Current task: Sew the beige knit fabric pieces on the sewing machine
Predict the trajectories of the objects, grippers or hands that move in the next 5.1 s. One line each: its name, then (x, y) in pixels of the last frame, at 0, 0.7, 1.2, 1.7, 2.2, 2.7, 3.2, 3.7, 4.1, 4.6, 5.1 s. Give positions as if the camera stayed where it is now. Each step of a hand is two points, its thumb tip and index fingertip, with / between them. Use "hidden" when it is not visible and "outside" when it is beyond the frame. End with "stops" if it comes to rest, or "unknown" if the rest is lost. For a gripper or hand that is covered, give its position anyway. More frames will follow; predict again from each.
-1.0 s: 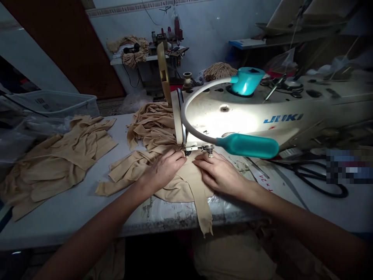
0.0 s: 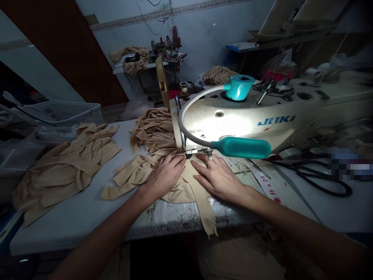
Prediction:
beige knit fabric piece: (180, 180) (179, 177) (185, 187) (187, 189) (184, 194) (183, 199) (184, 200) (188, 202) (187, 200) (187, 202) (187, 195)
left hand: (183, 168)/(188, 160) (174, 168)/(178, 162) (192, 190)/(192, 171) (194, 192)/(194, 173) (168, 214)/(182, 208) (165, 223)/(172, 225) (162, 241)/(171, 239) (164, 210)/(158, 204) (163, 209)/(156, 217) (158, 206)/(158, 197) (188, 231)/(197, 222)
right hand: (196, 175)/(191, 163) (204, 172)/(196, 170) (204, 162)/(195, 154) (204, 163)/(194, 159) (231, 249)/(219, 251) (200, 230)/(196, 233) (205, 239)/(197, 233) (199, 233)/(204, 236) (199, 233)/(201, 239) (188, 262)/(194, 257) unknown

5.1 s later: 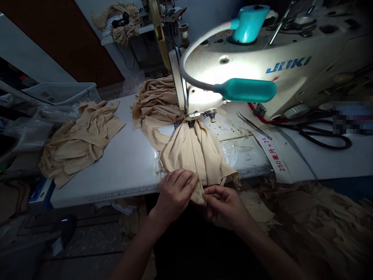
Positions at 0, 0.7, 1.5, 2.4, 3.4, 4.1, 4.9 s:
beige knit fabric piece: (191, 157) (190, 151) (187, 160) (190, 157) (189, 157) (190, 153) (183, 150)
left hand: (193, 184)/(200, 176) (197, 189)/(200, 181) (181, 144)/(173, 143) (194, 162)/(196, 147) (189, 150)/(194, 139) (191, 167)/(197, 153) (183, 142)/(192, 131)

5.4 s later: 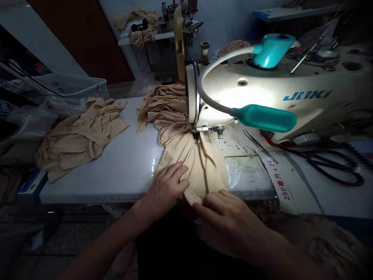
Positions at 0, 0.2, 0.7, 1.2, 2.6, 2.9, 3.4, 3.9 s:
left hand: (186, 187)/(186, 188) (184, 194)/(185, 196) (191, 186)/(192, 177) (195, 185)/(195, 188) (195, 164)/(199, 155) (195, 165)/(200, 156) (192, 153)/(198, 150) (188, 170)/(197, 168)
right hand: (202, 216)/(197, 213) (205, 189)/(196, 184) (196, 160)/(190, 158) (211, 176)/(208, 177) (207, 195)/(201, 182) (209, 191)/(201, 177) (201, 172)/(195, 160) (211, 194)/(200, 185)

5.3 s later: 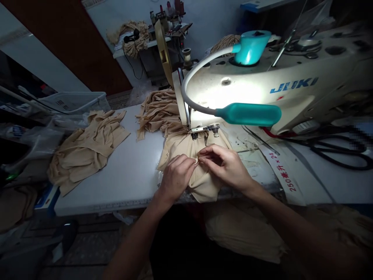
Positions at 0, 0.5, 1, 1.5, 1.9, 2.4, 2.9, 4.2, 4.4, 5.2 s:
beige knit fabric piece: (192, 156) (195, 159) (195, 159) (194, 158) (194, 157) (195, 152) (195, 150) (189, 149) (188, 153) (193, 150)
left hand: (196, 164)/(196, 164) (188, 175)/(191, 175) (192, 176)/(196, 175) (189, 180)/(196, 176) (191, 188)/(199, 176) (188, 172)/(197, 165) (187, 162)/(196, 155) (179, 141)/(179, 138) (180, 150)/(175, 151) (193, 160)/(194, 146)
right hand: (203, 160)/(200, 157) (204, 191)/(209, 188) (204, 192)/(202, 185) (201, 193)/(198, 176) (203, 194)/(197, 177) (199, 183)/(196, 166) (196, 171)/(195, 155) (214, 149)/(203, 145) (213, 140)/(205, 137) (215, 147)/(201, 142)

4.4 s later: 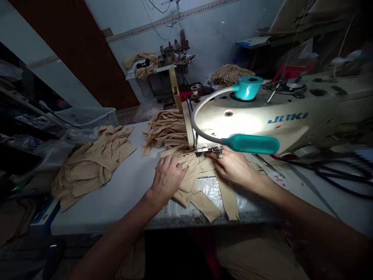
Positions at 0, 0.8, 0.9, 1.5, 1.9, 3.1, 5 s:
beige knit fabric piece: (192, 171) (197, 168) (196, 168) (194, 166) (194, 164) (193, 166) (181, 141)
left hand: (185, 168)/(180, 168) (198, 178)/(198, 164) (198, 181)/(199, 169) (199, 178)/(199, 180) (199, 181)/(201, 179) (200, 174)/(202, 163) (180, 146)/(182, 138)
right hand: (218, 159)/(209, 156) (219, 166)/(205, 160) (215, 172)/(201, 163) (211, 181)/(204, 177) (211, 181)/(204, 177) (337, 170)/(339, 149) unknown

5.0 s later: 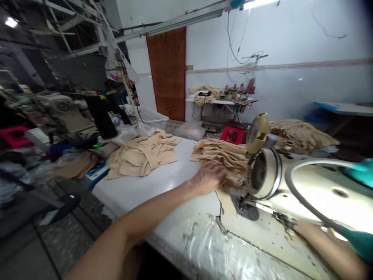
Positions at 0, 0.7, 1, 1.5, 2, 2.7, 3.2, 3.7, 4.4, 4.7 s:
beige knit fabric piece: (228, 177) (217, 173) stops
beige knit fabric piece: (140, 154) (138, 153) (137, 153) (129, 161) outside outside (247, 264) (259, 274) outside outside
left hand: (226, 182)/(229, 174) (150, 149)/(148, 152) (141, 137)/(141, 140) (166, 175)/(167, 178) outside/(210, 268) (208, 272)/(196, 270) (217, 199)/(214, 197) (225, 212)/(211, 207) (231, 254)/(214, 246) outside

